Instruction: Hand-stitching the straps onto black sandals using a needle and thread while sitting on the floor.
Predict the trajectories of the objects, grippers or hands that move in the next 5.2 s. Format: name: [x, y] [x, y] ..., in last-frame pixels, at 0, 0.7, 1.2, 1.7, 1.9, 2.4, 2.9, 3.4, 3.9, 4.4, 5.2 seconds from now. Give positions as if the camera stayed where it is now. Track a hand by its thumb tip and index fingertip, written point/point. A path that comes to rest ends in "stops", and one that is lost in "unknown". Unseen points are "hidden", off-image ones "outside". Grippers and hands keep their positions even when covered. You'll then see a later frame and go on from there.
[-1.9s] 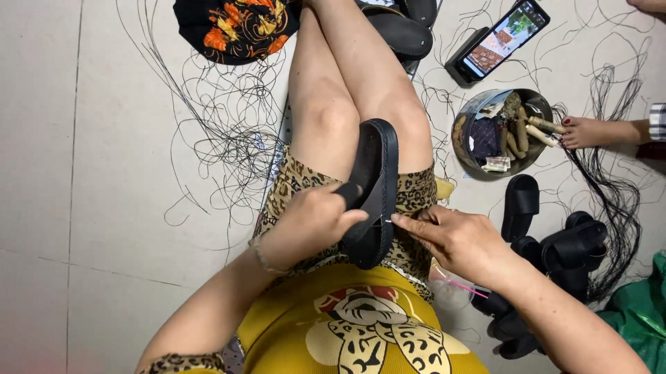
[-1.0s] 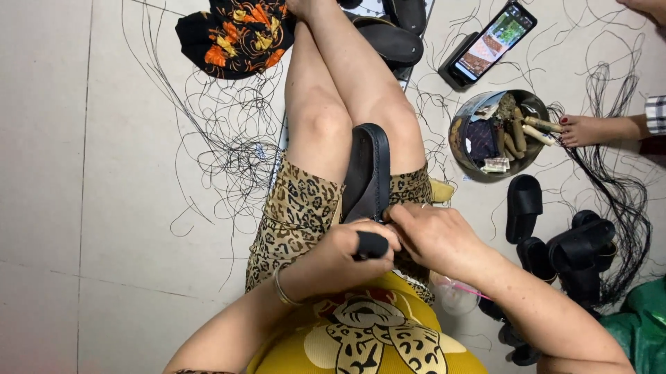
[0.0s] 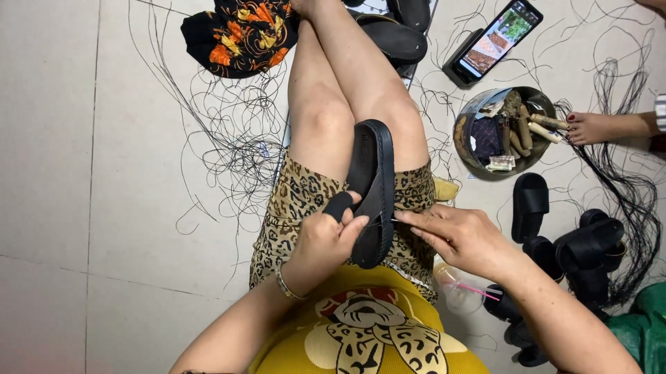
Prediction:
stitching awl needle: [374, 219] [369, 217] [376, 219] [377, 217] [375, 218] [375, 217] [382, 220] [368, 225] [352, 231] [336, 238] hidden
left hand: [364, 220]/[359, 200] [356, 208]/[336, 224] [360, 216]/[356, 234] [381, 236]/[363, 232] [367, 232]/[353, 247] [379, 254]/[357, 262] [368, 227]/[374, 215] [384, 229]/[374, 221] [369, 231]/[374, 208] [314, 248]/[323, 248] [280, 139]/[289, 146]
right hand: [417, 230]/[397, 215] [392, 222]/[395, 219] [391, 223]/[403, 221] [394, 223]/[406, 219] [394, 222]/[404, 219] [394, 222]/[401, 217] [407, 224]/[389, 203] [426, 210]/[423, 225] [388, 239]/[381, 235] [555, 179]/[563, 161] [439, 176]/[428, 205]

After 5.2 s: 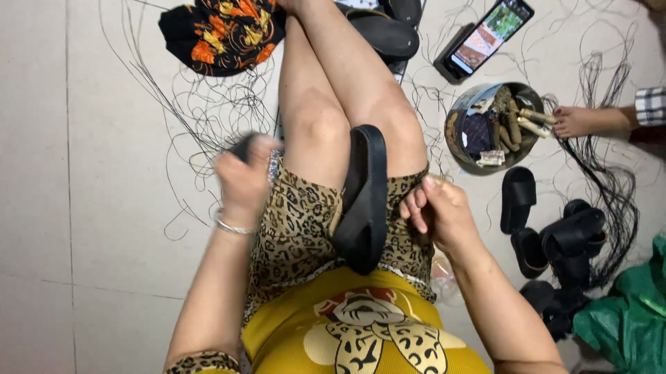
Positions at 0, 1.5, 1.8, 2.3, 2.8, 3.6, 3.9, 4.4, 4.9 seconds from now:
left hand: [270, 142]/[279, 149] [349, 215]/[360, 202] [352, 237]/[357, 247] [362, 216]/[360, 213] [368, 224]/[364, 213] [367, 247]/[371, 203] [319, 244]/[314, 248] [302, 162]/[318, 189] [215, 86]/[233, 117]
right hand: [433, 176]/[422, 206] [398, 223]/[392, 216] [393, 229]/[404, 224] [397, 223]/[394, 202] [448, 228]/[435, 204] [382, 242]/[373, 236] [584, 136]/[587, 133] [410, 249]/[397, 229] [402, 224]/[390, 246]

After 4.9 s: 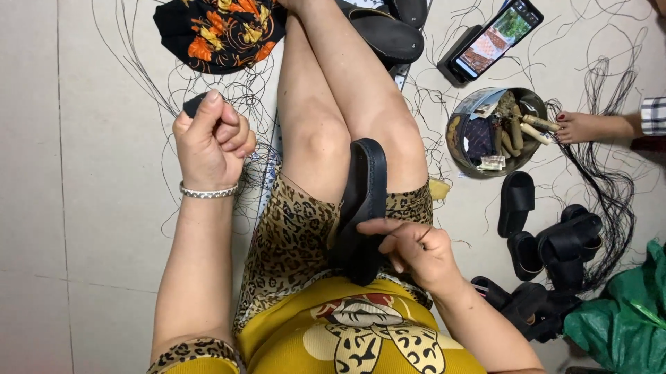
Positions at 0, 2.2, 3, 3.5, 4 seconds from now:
black thong sandal: [362, 209] [355, 179] [360, 185] [380, 224] [380, 202]
left hand: [212, 91]/[230, 123] [240, 253]/[236, 265] [227, 219]/[221, 217] [379, 272]/[376, 266] [382, 232]/[372, 234]

